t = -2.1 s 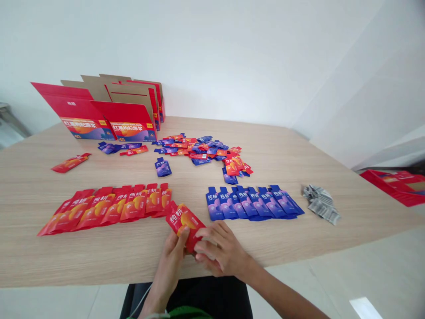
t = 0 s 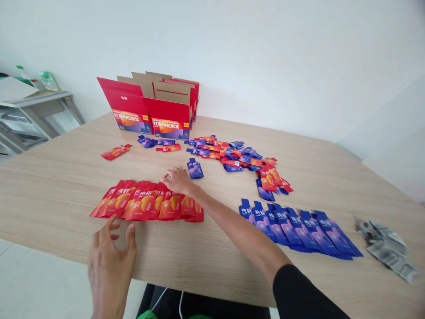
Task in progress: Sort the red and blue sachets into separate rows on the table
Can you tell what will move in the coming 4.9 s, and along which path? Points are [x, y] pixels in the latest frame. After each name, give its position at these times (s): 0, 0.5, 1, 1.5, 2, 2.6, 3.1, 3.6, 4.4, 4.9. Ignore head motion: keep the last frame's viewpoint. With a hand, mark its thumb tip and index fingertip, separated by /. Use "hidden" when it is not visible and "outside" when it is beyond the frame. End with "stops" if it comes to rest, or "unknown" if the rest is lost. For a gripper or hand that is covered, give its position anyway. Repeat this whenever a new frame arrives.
blue sachet: [232, 167] [235, 168] [237, 169] [270, 189] [262, 235] [272, 226] [265, 218] [268, 220] [261, 220] [261, 220]
left hand: [134, 223]/[121, 215] [198, 249]/[208, 237] [200, 249]/[210, 242] [219, 245]/[225, 244] [275, 246]/[265, 224] [281, 221]/[263, 221] [266, 212]/[261, 213] [266, 214]/[264, 213] [252, 246]/[252, 241] [248, 248]/[250, 243]
right hand: [162, 179]/[166, 179] [225, 165]/[227, 161] [235, 167]/[233, 166] [287, 189]/[287, 195] [281, 257]/[271, 259] [292, 272]/[279, 282] [300, 272]/[285, 281] [291, 271]/[277, 279] [272, 199]/[269, 194] [272, 192]/[267, 192]

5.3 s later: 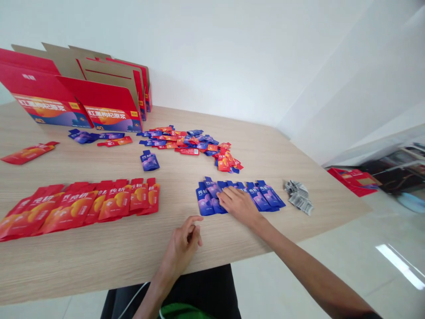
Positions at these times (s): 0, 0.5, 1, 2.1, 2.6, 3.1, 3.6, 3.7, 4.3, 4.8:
blue sachet: [215, 194] [207, 199] [207, 197] hidden [209, 196] stops
blue sachet: [149, 161] [149, 161] [149, 161] [150, 161] [178, 204] [188, 201] [193, 198] [193, 198] stops
left hand: [200, 226]/[204, 221] [199, 227]/[203, 223] [200, 229]/[205, 225] [199, 234]/[208, 229] [175, 204]/[185, 212] [187, 203]/[186, 205] [191, 201]/[183, 195] [191, 201]/[182, 196] [187, 213]/[183, 203] [187, 215]/[186, 203]
right hand: [221, 196]/[218, 198] [213, 211]/[212, 211] [205, 210]/[200, 201] [144, 167]/[154, 158] [177, 211]/[182, 193] [223, 232]/[219, 218] [236, 233]/[231, 225] [234, 233]/[229, 225] [214, 158]/[211, 159] [209, 153]/[208, 152]

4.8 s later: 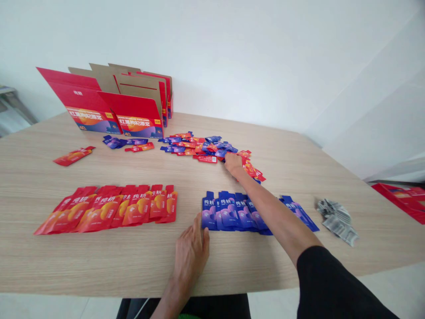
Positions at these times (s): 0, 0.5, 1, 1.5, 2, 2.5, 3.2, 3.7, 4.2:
blue sachet: [226, 161] [236, 179] [217, 210] stops
red sachet: [246, 175] [246, 175] [246, 175] [246, 175] [243, 178] [230, 178] [129, 210] [120, 211] [122, 211]
left hand: [204, 227]/[203, 215] [205, 228]/[205, 216] [206, 229]/[209, 218] [208, 229]/[209, 218] [206, 228]/[200, 209] [198, 224]/[198, 211] [121, 223]/[127, 243] [115, 224]/[120, 239] [116, 223]/[125, 237]
right hand: [229, 161]/[227, 160] [242, 185]/[238, 187] [223, 222]/[218, 226] [238, 196]/[235, 193] [248, 179]/[250, 186] [235, 173]/[237, 180] [132, 208]/[151, 213] [131, 210]/[143, 212] [130, 209]/[143, 206]

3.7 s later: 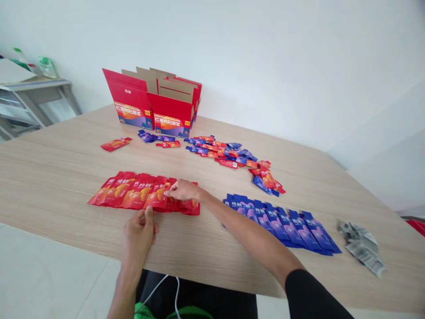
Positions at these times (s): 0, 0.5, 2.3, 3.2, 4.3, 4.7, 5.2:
blue sachet: [260, 184] [260, 184] [276, 192] [282, 197] [298, 251] [320, 240] [312, 227]
left hand: [156, 205]/[155, 220] [156, 204]/[158, 219] [218, 240]/[215, 260] [219, 239]/[217, 259] [288, 239]/[267, 250] [305, 226]/[291, 242] [302, 216]/[294, 216]
right hand: [163, 197]/[171, 201] [162, 196]/[171, 195] [267, 188]/[270, 186] [274, 193]/[273, 192] [295, 259]/[281, 263] [326, 260]/[320, 253] [322, 245]/[315, 246]

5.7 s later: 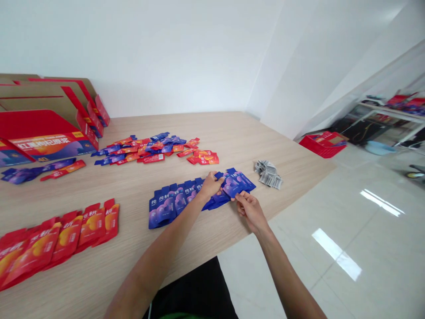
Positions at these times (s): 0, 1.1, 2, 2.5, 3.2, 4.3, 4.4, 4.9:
blue sachet: [230, 185] [229, 188] [217, 192] [217, 192] [217, 192] hidden hidden hidden
blue sachet: hidden hidden hidden [169, 149] [185, 159] [212, 189] stops
left hand: [224, 177]/[221, 175] [227, 180]/[222, 177] [198, 254]/[213, 247] [160, 265]/[174, 254] [164, 235]/[179, 232] unknown
right hand: [234, 192]/[237, 200] [233, 195]/[233, 207] [196, 174]/[200, 184] [170, 154]/[165, 149] [190, 164]/[190, 167] [238, 219]/[233, 216] [238, 219]/[233, 216] [235, 214]/[228, 212]

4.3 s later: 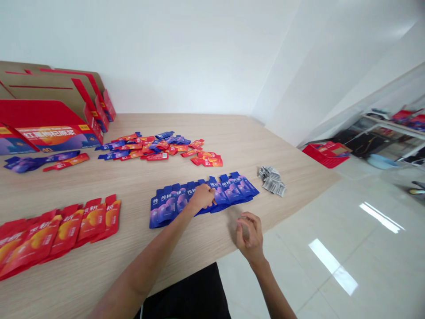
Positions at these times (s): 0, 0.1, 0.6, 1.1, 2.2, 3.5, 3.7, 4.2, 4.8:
blue sachet: hidden hidden hidden hidden [159, 148] [212, 191] [212, 191] hidden hidden
right hand: [241, 224]/[236, 221] [241, 224]/[236, 221] [239, 219]/[232, 217] [168, 152]/[165, 155] [164, 148]/[164, 149] [207, 204]/[206, 207] [206, 207]/[206, 207] [192, 184]/[190, 185] [162, 163]/[159, 156]

